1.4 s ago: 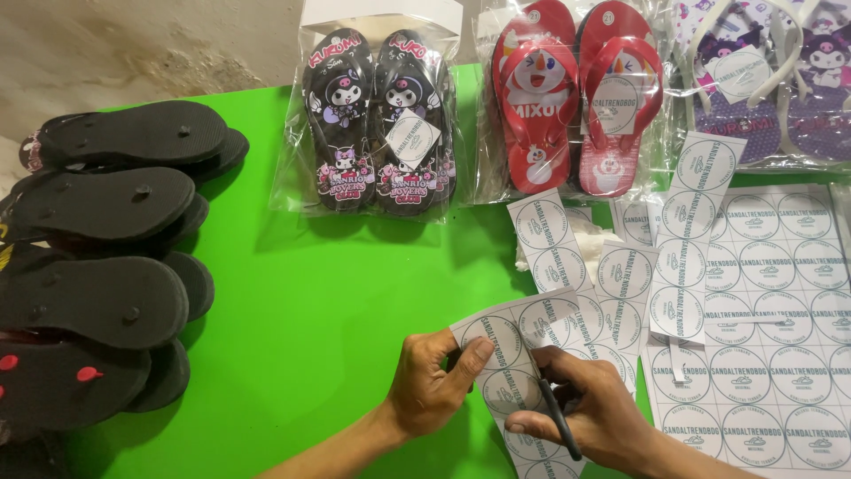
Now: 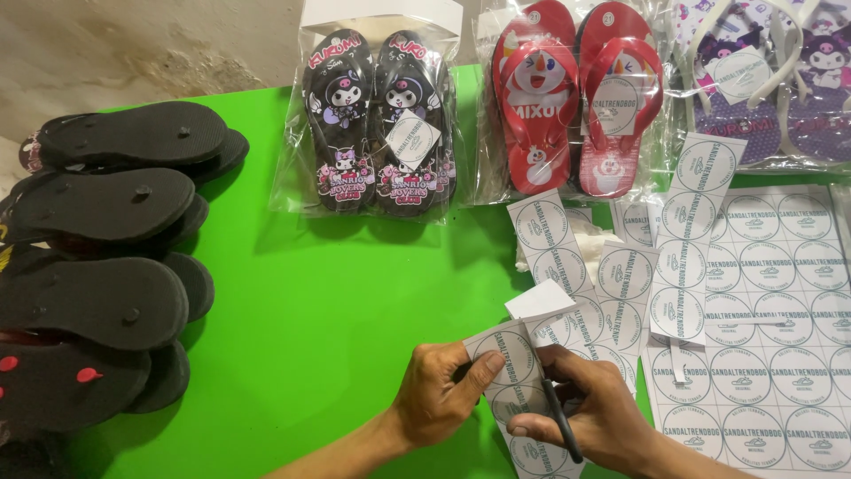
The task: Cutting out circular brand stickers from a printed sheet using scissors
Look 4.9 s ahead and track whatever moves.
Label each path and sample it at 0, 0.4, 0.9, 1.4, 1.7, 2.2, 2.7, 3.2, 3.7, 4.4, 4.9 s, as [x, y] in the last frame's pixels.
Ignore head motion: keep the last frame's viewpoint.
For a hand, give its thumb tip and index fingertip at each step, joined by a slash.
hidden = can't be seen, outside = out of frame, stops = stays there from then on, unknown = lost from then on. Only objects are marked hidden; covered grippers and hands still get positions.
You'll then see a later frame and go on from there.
black-handled scissors: [551, 395] [551, 394] [550, 389] [563, 371] [578, 350] [620, 316] [586, 341] [582, 356] [546, 375] stops
strip of four round stickers: [524, 412] [524, 413] [524, 417] [519, 424] [495, 421] [508, 348] [439, 359] [422, 352] [403, 349] stops
strip of round stickers: [566, 338] [567, 336] [561, 327] [486, 277] stops
left hand: [500, 359]/[493, 380] [500, 359]/[492, 381] [505, 364]/[487, 387] [510, 366]/[498, 383] [515, 376]/[490, 390] [454, 346]/[500, 337] [508, 390]/[527, 379] [481, 347]/[484, 368] [463, 337]/[465, 371] [471, 344]/[472, 380] [471, 341]/[470, 377]
right hand: [511, 427]/[528, 381] [511, 422]/[524, 378] [514, 426]/[524, 378] [522, 401]/[536, 360] [541, 370]/[544, 333] [582, 324]/[596, 301] [548, 358]/[563, 330] [536, 378]/[548, 341] [516, 428]/[515, 368] [514, 424]/[517, 365] [515, 416]/[518, 363]

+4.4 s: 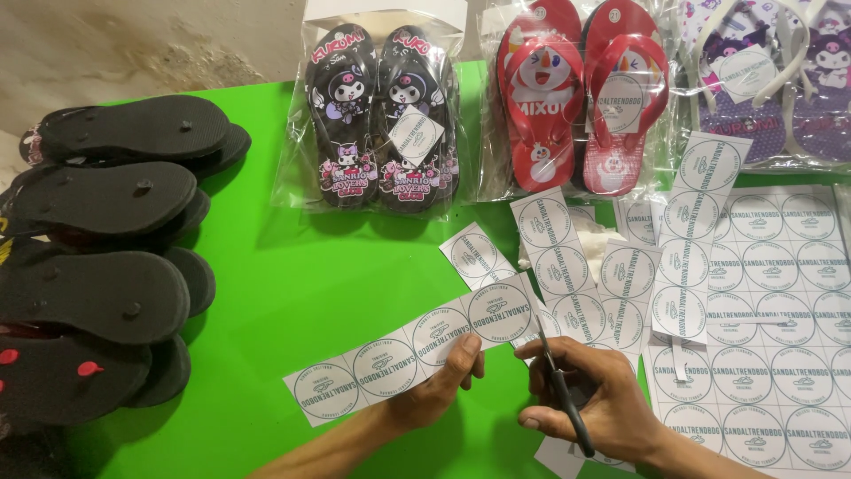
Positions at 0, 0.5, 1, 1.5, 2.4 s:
right hand: [517, 422]/[520, 363] [518, 414]/[521, 361] [520, 412]/[522, 358] [520, 416]/[537, 382] [519, 402]/[548, 391]

